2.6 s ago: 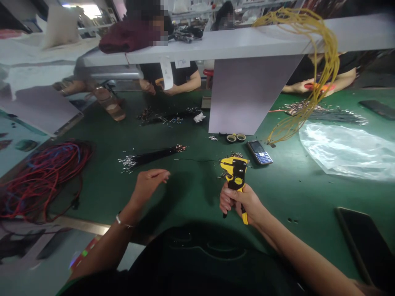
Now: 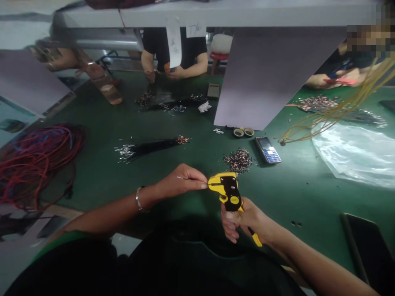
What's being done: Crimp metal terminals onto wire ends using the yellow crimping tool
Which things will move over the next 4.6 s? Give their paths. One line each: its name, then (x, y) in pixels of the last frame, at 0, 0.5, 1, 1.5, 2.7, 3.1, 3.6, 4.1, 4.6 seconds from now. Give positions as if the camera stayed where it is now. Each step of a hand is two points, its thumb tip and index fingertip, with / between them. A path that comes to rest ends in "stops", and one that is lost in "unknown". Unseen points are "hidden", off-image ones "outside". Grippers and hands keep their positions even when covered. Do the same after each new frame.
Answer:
yellow and black crimping/stripping tool: (233, 200) (227, 194) (225, 188) (211, 183) (223, 201) (220, 205) (224, 208) stops
short thin black wire: (196, 180) (197, 175) (199, 174) (187, 171) (192, 173) (198, 175) (205, 183) (210, 188) (211, 183)
left hand: (207, 187)/(210, 188) (204, 180)/(206, 184) (202, 176)/(200, 184) (192, 173)/(187, 180) (196, 176)/(195, 179) (199, 176)/(196, 186) (204, 185)/(208, 185) (214, 189)/(211, 199) (222, 190)/(219, 192)
right hand: (225, 217)/(233, 222) (221, 211)/(225, 210) (218, 202)/(223, 208) (205, 196)/(209, 202) (227, 208)/(228, 200) (226, 212)/(227, 203) (224, 192)/(222, 186) (229, 189)/(231, 195) (232, 185)/(235, 190)

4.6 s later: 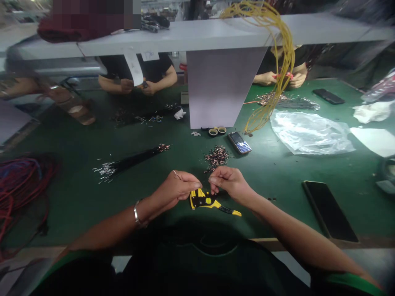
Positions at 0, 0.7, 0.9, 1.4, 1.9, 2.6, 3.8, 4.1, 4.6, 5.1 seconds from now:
yellow and black crimping/stripping tool: (209, 201) (209, 200) (215, 193) (238, 183) (235, 184) (227, 188) (225, 191) stops
short thin black wire: (192, 182) (180, 173) (177, 173) (184, 170) (191, 172) (192, 175) stops
left hand: (202, 186)/(200, 188) (188, 175)/(188, 177) (185, 174)/(184, 175) (191, 172)/(190, 174) (197, 175)/(197, 176) (199, 179)/(200, 180) (195, 184)/(200, 178) stops
right hand: (209, 179)/(213, 183) (216, 206)/(211, 195) (219, 200)/(217, 190) (237, 196)/(231, 184) (242, 213)/(224, 189) (230, 217)/(214, 197) (225, 218)/(216, 206) stops

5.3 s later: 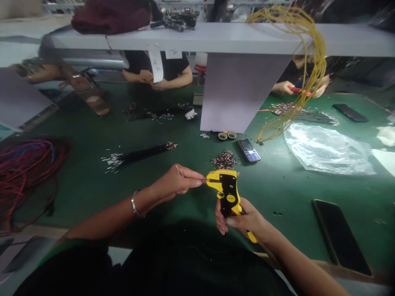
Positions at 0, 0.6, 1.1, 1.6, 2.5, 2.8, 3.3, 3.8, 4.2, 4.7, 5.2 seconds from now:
yellow and black crimping/stripping tool: (230, 197) (229, 197) (226, 197) (224, 194) (224, 191) (227, 190) (236, 188) (210, 204) (212, 206) stops
short thin black wire: (197, 178) (197, 178) (196, 177) (194, 174) (195, 172) (196, 172) (197, 171) (195, 173) (198, 177) (199, 181) (193, 168)
left hand: (203, 184)/(205, 181) (202, 184)/(205, 181) (201, 182)/(203, 179) (200, 178)/(200, 176) (200, 176)/(201, 174) (201, 177)/(202, 175) (199, 174)/(201, 173) (197, 173)/(201, 172) (197, 177)/(203, 175) (197, 181)/(204, 178) (198, 171)/(199, 172)
right hand: (227, 224)/(221, 215) (224, 220)/(223, 216) (220, 217)/(221, 212) (216, 214)/(217, 209) (217, 212)/(217, 207) (220, 210)/(221, 206) (228, 208)/(224, 198) (216, 209)/(215, 202) (219, 198)/(217, 192) (220, 182)/(216, 186) (226, 168)/(227, 162)

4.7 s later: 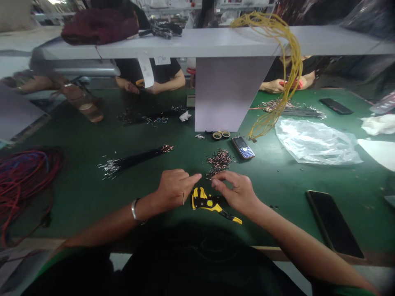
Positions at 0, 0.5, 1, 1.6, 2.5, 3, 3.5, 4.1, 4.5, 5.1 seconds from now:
yellow and black crimping/stripping tool: (210, 203) (210, 203) (208, 203) (230, 186) (230, 184) (228, 182) (221, 178) (212, 181) (214, 180) (215, 178)
short thin black wire: (195, 180) (190, 168) (182, 166) (183, 167) (193, 167) (194, 174) (202, 175) hidden hidden hidden
left hand: (194, 180)/(200, 178) (195, 171)/(195, 172) (192, 168)/(192, 170) (192, 168)/(192, 171) (200, 169)/(201, 173) (196, 175)/(198, 181) (202, 175)/(203, 184) (201, 181)/(198, 188) (200, 182)/(197, 188) (203, 181)/(196, 187)
right hand: (216, 180)/(212, 184) (222, 167)/(222, 161) (216, 211)/(213, 200) (234, 196)/(222, 187) (225, 210)/(217, 187) (225, 203)/(215, 184) (218, 197)/(211, 183) (215, 190)/(213, 170) stops

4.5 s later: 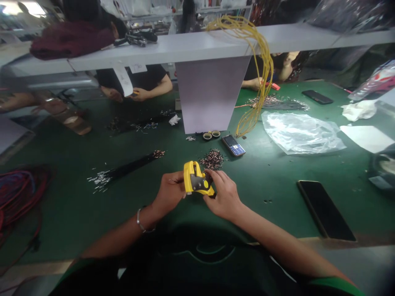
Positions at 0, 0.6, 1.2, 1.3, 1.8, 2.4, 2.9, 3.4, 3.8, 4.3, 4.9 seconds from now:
yellow and black crimping/stripping tool: (202, 183) (204, 181) (204, 180) (202, 180) (205, 178) (206, 174) (208, 169) (212, 165) (213, 162) (215, 161) (219, 164)
short thin black wire: hidden hidden hidden hidden hidden hidden (196, 169) (198, 165) (199, 162) (200, 161) (192, 163)
left hand: (190, 186)/(187, 193) (193, 184)/(187, 192) (200, 183)/(190, 192) (196, 183)/(189, 192) (198, 180)/(189, 191) (199, 176)/(190, 186) (205, 172)/(202, 177) (203, 167)/(203, 168) (205, 163)/(204, 165) (206, 162)/(204, 163) (198, 163)/(197, 164)
right hand: (208, 192)/(204, 172) (209, 191)/(205, 172) (209, 190)/(205, 178) (209, 190)/(205, 180) (209, 188)/(208, 185) (208, 183)/(210, 184) (207, 179)/(211, 181) (208, 174)/(211, 176) (209, 172)/(211, 175) (212, 172)/(212, 174) (213, 176)/(215, 175)

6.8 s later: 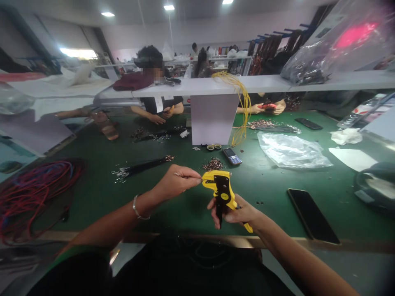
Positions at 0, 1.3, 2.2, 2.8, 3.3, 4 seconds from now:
yellow and black crimping/stripping tool: (224, 196) (222, 190) (216, 185) (211, 178) stops
short thin black wire: (193, 177) (193, 173) (192, 168) (195, 169) (192, 165) (186, 160)
left hand: (200, 182)/(202, 183) (199, 177)/(202, 179) (197, 172)/(200, 171) (202, 175)/(205, 164) (199, 169)/(202, 159) (191, 161)/(192, 153)
right hand: (227, 221)/(209, 208) (223, 210)/(214, 208) (211, 201)/(212, 199) (209, 191)/(208, 189) stops

